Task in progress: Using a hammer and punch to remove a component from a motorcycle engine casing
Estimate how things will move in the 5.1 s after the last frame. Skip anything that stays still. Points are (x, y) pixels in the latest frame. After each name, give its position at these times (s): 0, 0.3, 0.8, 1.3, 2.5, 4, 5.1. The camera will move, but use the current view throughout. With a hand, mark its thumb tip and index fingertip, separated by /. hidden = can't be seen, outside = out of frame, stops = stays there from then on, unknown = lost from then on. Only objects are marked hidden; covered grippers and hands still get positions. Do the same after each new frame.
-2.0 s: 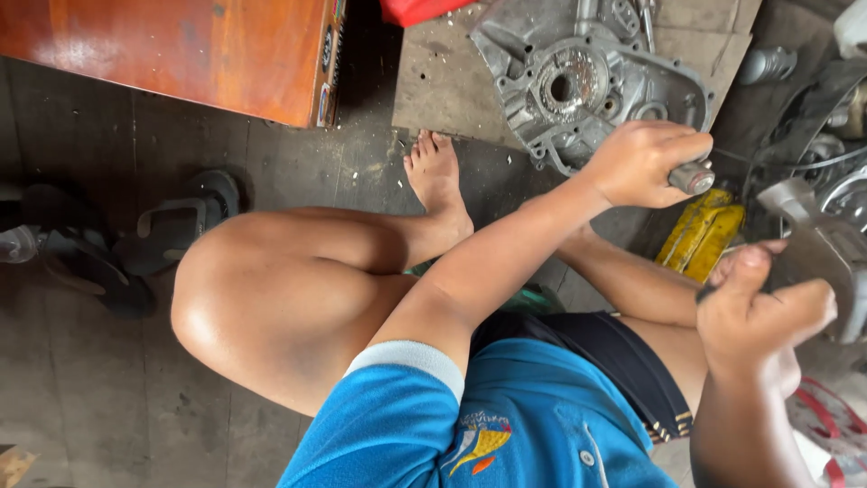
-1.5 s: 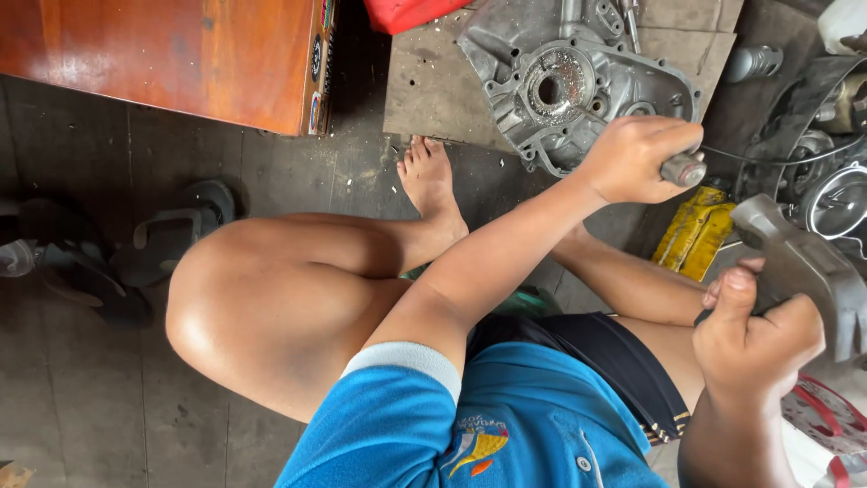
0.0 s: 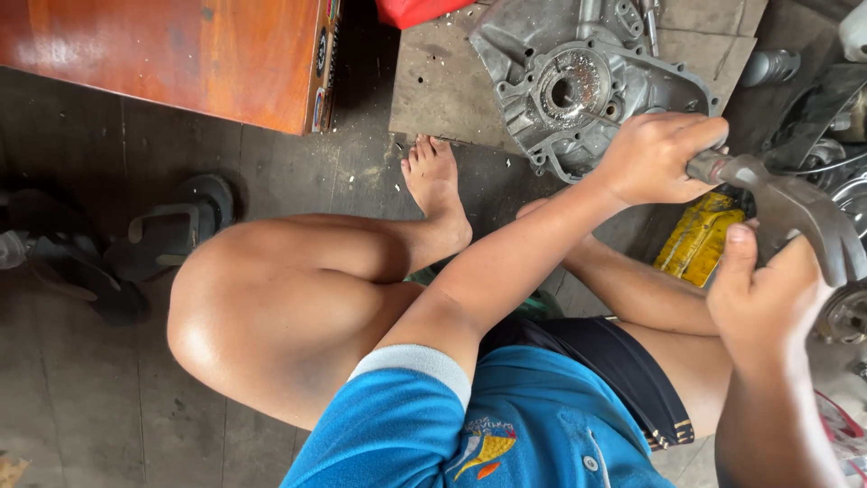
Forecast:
claw hammer with dark grip: (772, 237) (764, 248) (805, 292) (828, 276) (807, 238) (656, 205) (680, 150)
screwdriver-style metal punch: (691, 163) (686, 177) (682, 175) (698, 158) (690, 154) (508, 66) (624, 214)
gray aluminum engine casing: (593, 85) (593, 85) (593, 85) (593, 85) (593, 85) (620, 98) (592, 104)
left hand: (720, 174)/(705, 148) (711, 176)/(695, 173) (713, 169)/(697, 166) (721, 157)/(706, 148) (714, 155)/(700, 145) (528, 64)/(539, 47) (628, 220)/(637, 204)
right hand: (745, 225)/(761, 210) (736, 249)/(772, 206) (779, 266)/(766, 316) (804, 256)/(783, 276) (774, 229)/(787, 220) (644, 180)/(638, 186) (668, 126)/(663, 151)

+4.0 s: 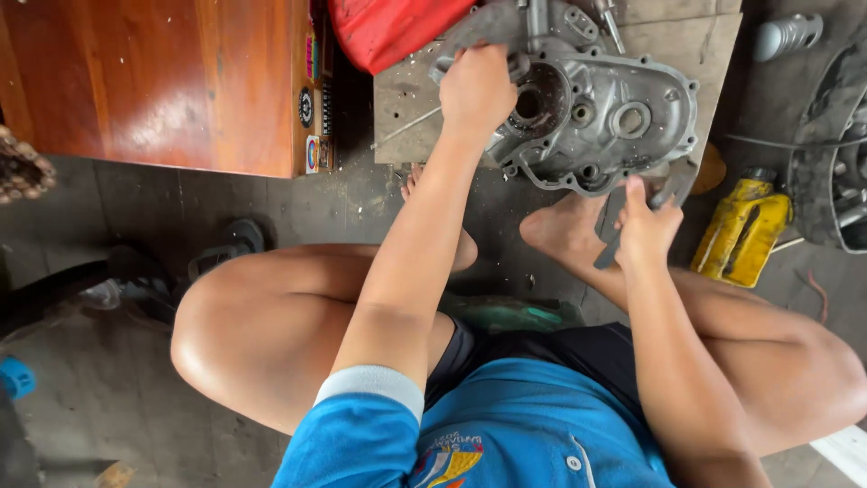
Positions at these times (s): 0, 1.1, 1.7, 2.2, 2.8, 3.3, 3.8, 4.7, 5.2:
claw hammer with dark grip: (653, 203) (674, 143) (679, 143) (668, 51) (652, 3) (735, 250) (803, 312) (690, 222) (789, 280)
screwdriver-style metal punch: (474, 92) (606, 216) (624, 224) (623, 235) (632, 191) (636, 153) (632, 151) stops
gray aluminum engine casing: (576, 104) (557, 114) (554, 111) (543, 92) (530, 50) (522, 61) stops
left hand: (491, 87)/(501, 69) (613, 221)/(617, 204) (649, 228)/(650, 212) (644, 247)/(649, 216) (644, 193)/(656, 173) (666, 155)/(655, 143) (653, 165)/(645, 138) (663, 174)/(640, 127) (639, 162)/(638, 128)
right hand: (636, 179)/(631, 185) (655, 121)/(656, 146) (658, 119)/(659, 147) (651, 50)/(657, 57) outside (712, 248)/(719, 249) (821, 321)/(765, 301) (676, 217)/(675, 209) (756, 261)/(720, 267)

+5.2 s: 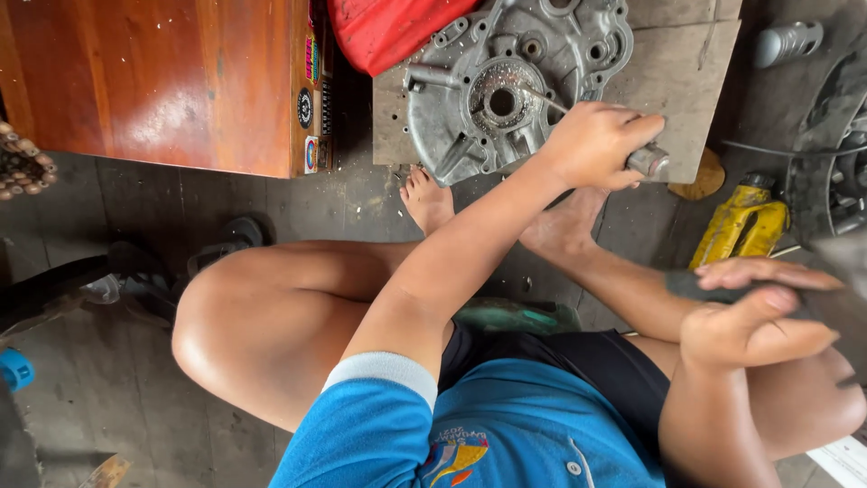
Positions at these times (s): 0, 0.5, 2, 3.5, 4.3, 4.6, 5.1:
claw hammer with dark grip: (786, 296) (687, 227) (647, 135) (647, 249) (816, 242) (801, 221) (757, 164)
screwdriver-style metal punch: (631, 156) (624, 160) (428, 54) (656, 129) (659, 128) (653, 121) (646, 114)
gray aluminum engine casing: (523, 70) (523, 70) (518, 63) (515, 89) stops
left hand: (640, 173)/(639, 140) (635, 171)/(633, 137) (479, 48)/(456, 31) (675, 122)/(665, 113) (690, 144)/(659, 114) (676, 137)/(658, 108) (673, 127)/(649, 104)
right hand: (753, 276)/(717, 280) (671, 220)/(665, 231) (616, 126)/(633, 132) (632, 249)/(627, 246) (858, 216)/(818, 225) (812, 194)/(797, 191) (744, 155)/(750, 164)

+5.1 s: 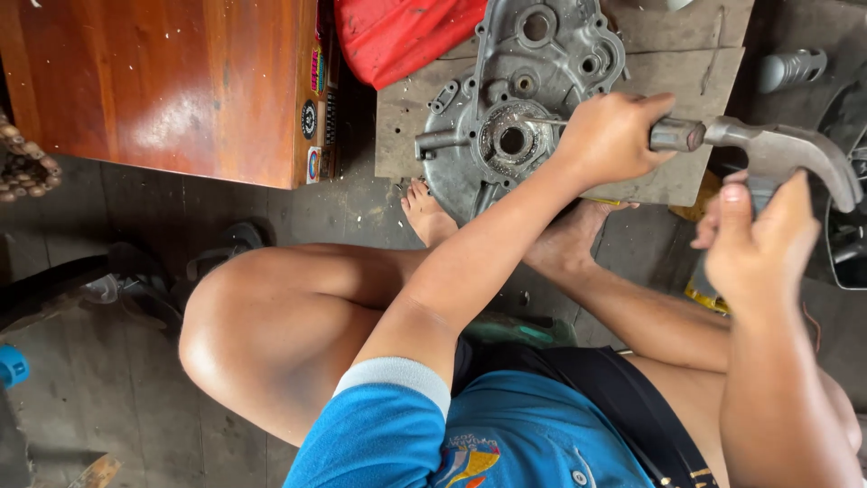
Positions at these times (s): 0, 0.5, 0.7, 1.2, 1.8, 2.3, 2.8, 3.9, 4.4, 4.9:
claw hammer with dark grip: (761, 190) (761, 241) (805, 243) (777, 223) (762, 245) (771, 190) (759, 172) (737, 183) (774, 155) (752, 270)
screwdriver-style metal punch: (650, 133) (646, 122) (640, 120) (634, 102) (648, 113) (654, 133) (639, 125) (640, 126) (639, 110) (596, 82)
left hand: (677, 147)/(654, 123) (674, 139)/(662, 100) (663, 135)/(648, 108) (676, 108)/(646, 90) (680, 129)/(662, 91) (675, 151)/(664, 109) (665, 142)/(650, 115) (659, 143)/(640, 116) (652, 130)/(648, 95) (597, 99)/(585, 95)
right hand: (749, 180)/(754, 188) (809, 202)/(805, 201) (833, 201)/(813, 209) (828, 185)/(801, 191) (814, 211)/(801, 207) (773, 187)/(770, 199) (764, 193)/(768, 197) (750, 185)/(743, 198) (746, 173)/(748, 181) (737, 255)/(734, 265)

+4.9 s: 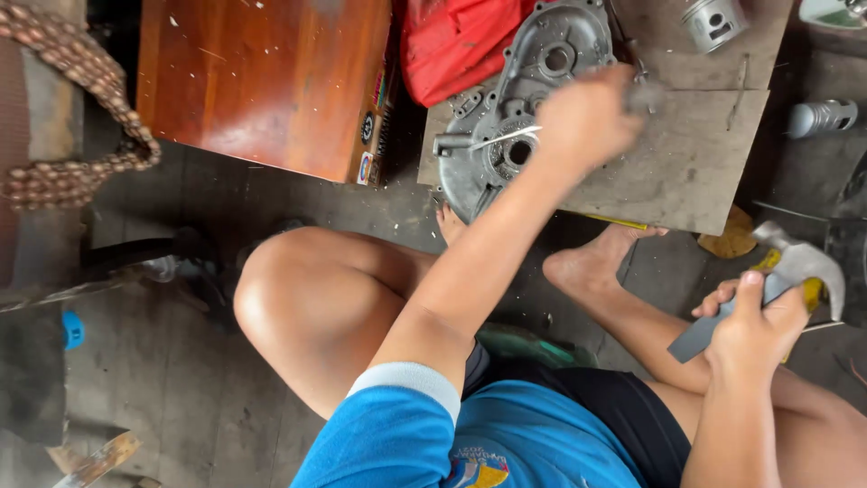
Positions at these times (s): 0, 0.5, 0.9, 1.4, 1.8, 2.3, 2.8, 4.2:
claw hammer with dark grip: (772, 285) (763, 294) (735, 293) (731, 290) (806, 317) (805, 312) (862, 360) (863, 382)
screwdriver-style metal punch: (620, 104) (467, 126) (553, 117) (643, 119) (762, 249) (761, 228) (760, 228) (735, 242)
gray aluminum engine casing: (526, 108) (544, 117) (602, 134) (661, 146) (643, 148) stops
left hand: (621, 119)/(610, 116) (511, 122)/(492, 89) (572, 139)/(570, 96) (670, 143)/(668, 113) (788, 258)/(786, 236) (795, 229)/(782, 216) (778, 241)/(767, 215) (746, 256)/(738, 238)
right hand: (757, 270)/(753, 280) (739, 281)/(742, 288) (714, 278)/(719, 280) (703, 284)/(710, 280) (777, 303)/(787, 305) (779, 299)/(790, 300) outside/(811, 341) (840, 349)/outside

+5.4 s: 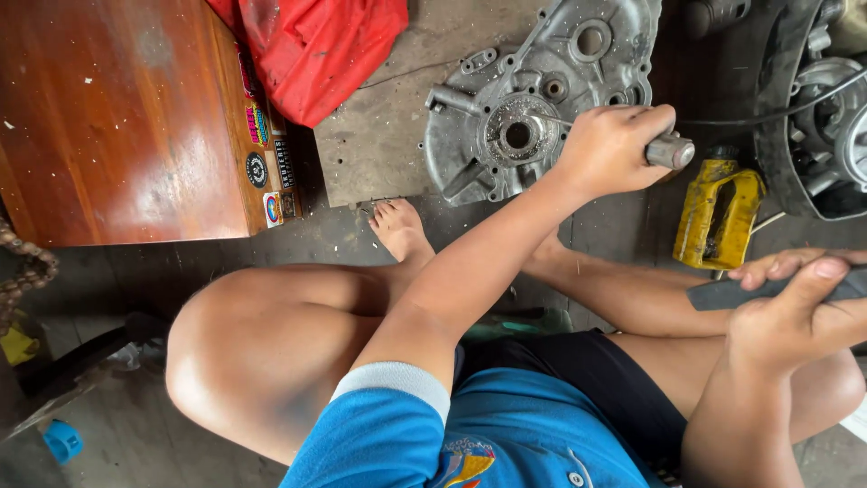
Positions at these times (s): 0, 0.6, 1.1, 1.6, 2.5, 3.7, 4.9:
claw hammer with dark grip: (799, 287) (796, 273) (793, 260) (780, 230) (796, 248) (786, 235) (780, 259)
screwdriver-style metal punch: (649, 148) (654, 145) (657, 144) (661, 145) (681, 137) (666, 136) (653, 165)
left hand: (680, 147)/(652, 139) (679, 137)/(654, 133) (681, 143)/(658, 133) (679, 141)/(661, 130) (696, 148)/(679, 130) (691, 148)/(673, 123) (670, 167)/(661, 146)
right hand: (836, 255)/(819, 259) (793, 246)/(800, 248) (805, 216)/(752, 244) (766, 206)/(776, 211) (832, 216)/(808, 226) (812, 207)/(810, 203) (787, 228)/(733, 257)

